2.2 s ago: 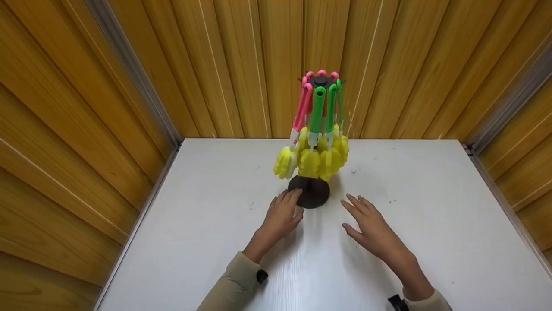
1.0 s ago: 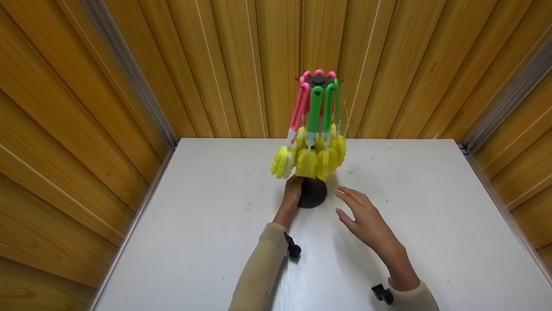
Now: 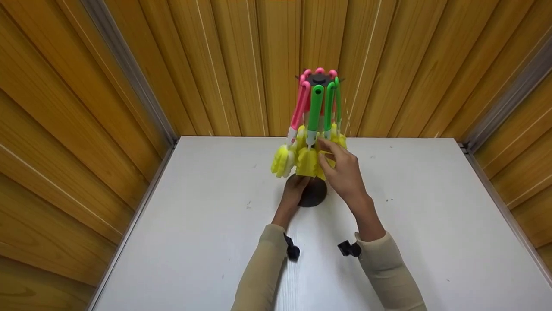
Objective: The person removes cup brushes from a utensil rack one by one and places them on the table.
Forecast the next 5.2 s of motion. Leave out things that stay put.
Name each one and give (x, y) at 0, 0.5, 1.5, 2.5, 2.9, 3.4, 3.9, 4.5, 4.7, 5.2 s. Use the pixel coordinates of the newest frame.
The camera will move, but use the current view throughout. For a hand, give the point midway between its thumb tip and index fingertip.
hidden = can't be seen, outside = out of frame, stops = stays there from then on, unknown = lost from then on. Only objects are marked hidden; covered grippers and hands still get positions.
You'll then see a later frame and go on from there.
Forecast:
green-handled yellow sponge cup brush: (311, 135) (313, 133) (309, 135) (311, 135) (310, 135) (312, 136) (319, 142) (334, 162) (342, 166) (355, 175)
right hand: (323, 150) (323, 137) (317, 134) (317, 134) (316, 134) (318, 134) (325, 141) (340, 163) (346, 165) (361, 174)

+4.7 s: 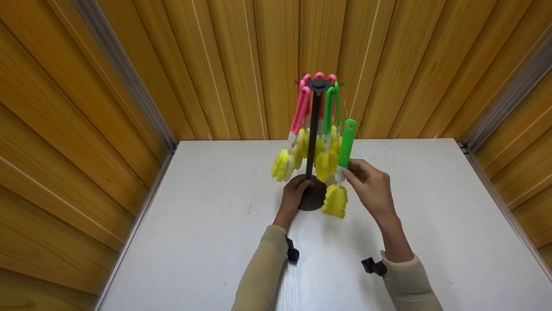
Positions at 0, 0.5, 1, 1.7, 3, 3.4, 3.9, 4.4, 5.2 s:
green-handled yellow sponge cup brush: (342, 169) (356, 178) (358, 178) (346, 182) (342, 185) stops
right hand: (347, 169) (362, 177) (364, 175) (352, 177) (347, 184) (348, 186) (345, 186) (352, 183) (349, 157)

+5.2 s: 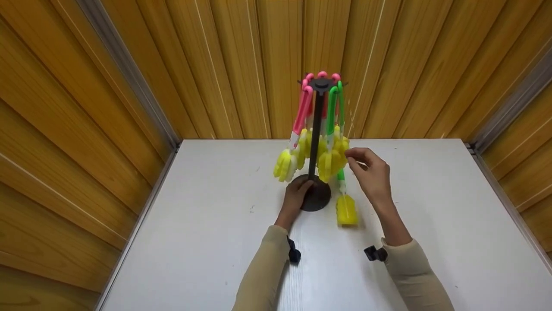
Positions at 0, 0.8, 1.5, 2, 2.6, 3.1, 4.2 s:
right hand: (353, 158) (337, 136) (333, 134) (331, 137) (333, 138) (335, 140) (344, 141)

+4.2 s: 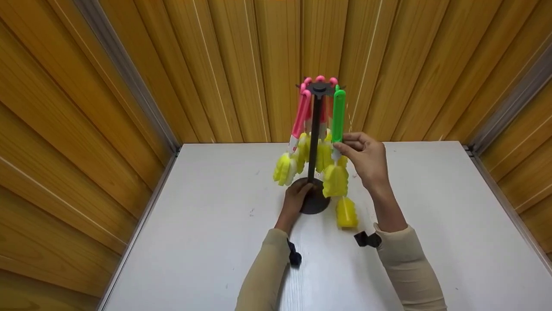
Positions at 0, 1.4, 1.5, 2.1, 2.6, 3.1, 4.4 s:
green-handled yellow sponge cup brush: (336, 146) (349, 153) (351, 154) (356, 160) (362, 162) (364, 165) (370, 175)
right hand: (342, 144) (355, 149) (356, 151) (361, 157) (365, 159) (369, 161) (377, 168)

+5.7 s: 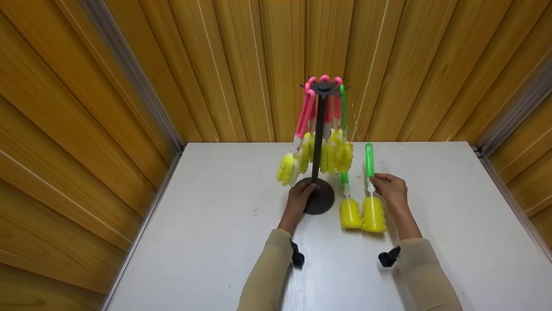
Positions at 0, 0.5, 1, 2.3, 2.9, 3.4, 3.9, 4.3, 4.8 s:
green-handled yellow sponge cup brush: (371, 185) (366, 185) (366, 182) (365, 181) (361, 189) stops
right hand: (377, 179) (372, 178) (372, 175) (372, 174) (368, 183) stops

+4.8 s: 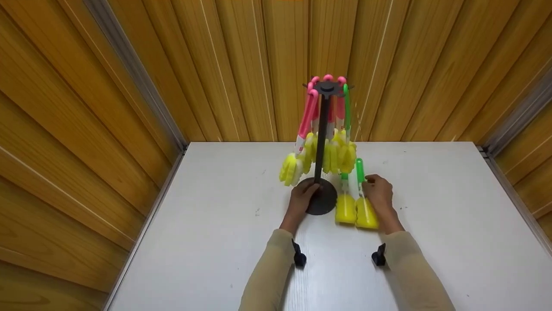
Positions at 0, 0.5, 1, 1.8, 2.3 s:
right hand: (370, 182) (369, 165) (365, 151) (354, 129) (353, 129)

